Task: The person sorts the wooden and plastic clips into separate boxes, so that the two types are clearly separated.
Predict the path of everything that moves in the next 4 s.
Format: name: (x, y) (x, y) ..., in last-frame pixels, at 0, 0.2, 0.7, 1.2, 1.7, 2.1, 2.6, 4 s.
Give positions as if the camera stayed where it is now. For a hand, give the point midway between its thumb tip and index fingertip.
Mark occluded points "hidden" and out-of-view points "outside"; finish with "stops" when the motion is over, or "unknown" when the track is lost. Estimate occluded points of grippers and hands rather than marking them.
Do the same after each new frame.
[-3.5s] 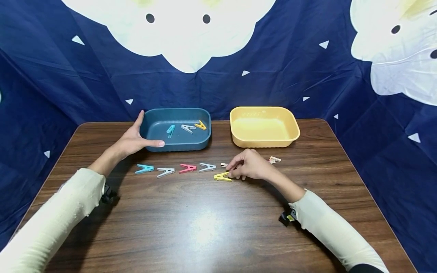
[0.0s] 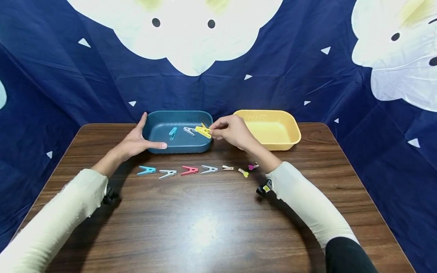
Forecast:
yellow plastic clip: (203, 132) (199, 127) (190, 123) (183, 121) (181, 123) (183, 134) stops
right hand: (204, 133) (199, 129) (190, 124) (183, 123) (181, 124) (181, 127) (184, 131) (200, 157)

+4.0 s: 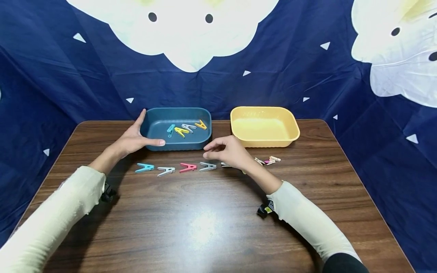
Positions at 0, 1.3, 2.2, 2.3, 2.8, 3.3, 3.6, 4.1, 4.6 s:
pale blue plastic clip: (208, 166) (208, 166) (204, 160) (203, 159) (194, 151) (189, 137) (186, 130) (180, 126) (180, 139)
right hand: (198, 154) (204, 169) (201, 164) (200, 162) (192, 153) (185, 138) (183, 131) (176, 128) (175, 128)

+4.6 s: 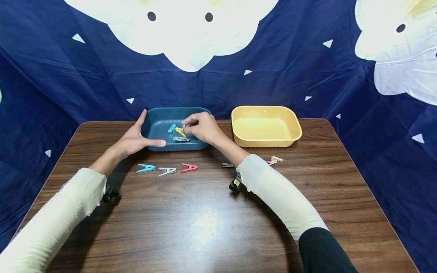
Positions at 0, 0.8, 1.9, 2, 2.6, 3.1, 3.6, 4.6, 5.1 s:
red plastic clip: (190, 167) (190, 167) (190, 167) (190, 167) (190, 167) (190, 168) (189, 168) (184, 161) (183, 150)
right hand: (175, 128) (177, 139) (185, 157) (187, 159) (189, 168) (187, 170) (188, 170) (183, 163) (183, 151)

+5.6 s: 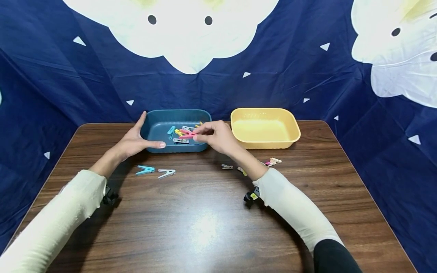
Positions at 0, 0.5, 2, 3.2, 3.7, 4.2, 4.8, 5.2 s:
red plastic clip: (187, 134) (189, 125) hidden (195, 134) stops
pale blue plastic clip: (167, 173) (167, 173) (167, 173) (167, 173) (167, 173) (167, 173) (170, 173) (174, 163)
right hand: (187, 136) (188, 127) (178, 139) (167, 171) (164, 174) (165, 175) (169, 173) (173, 164)

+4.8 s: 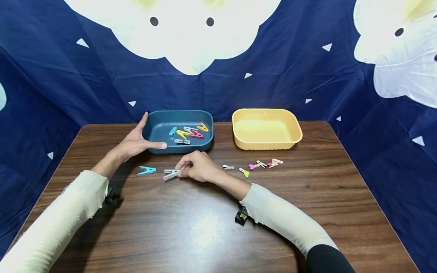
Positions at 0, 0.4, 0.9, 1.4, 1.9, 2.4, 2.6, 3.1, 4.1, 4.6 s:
pale blue plastic clip: (171, 174) (175, 163) (177, 147) (178, 130) (172, 123) (164, 139) (164, 139) hidden hidden hidden
right hand: (171, 174) (175, 164) (178, 148) (176, 131) (171, 125) (162, 125) (163, 127) (166, 133) (153, 164) (150, 174)

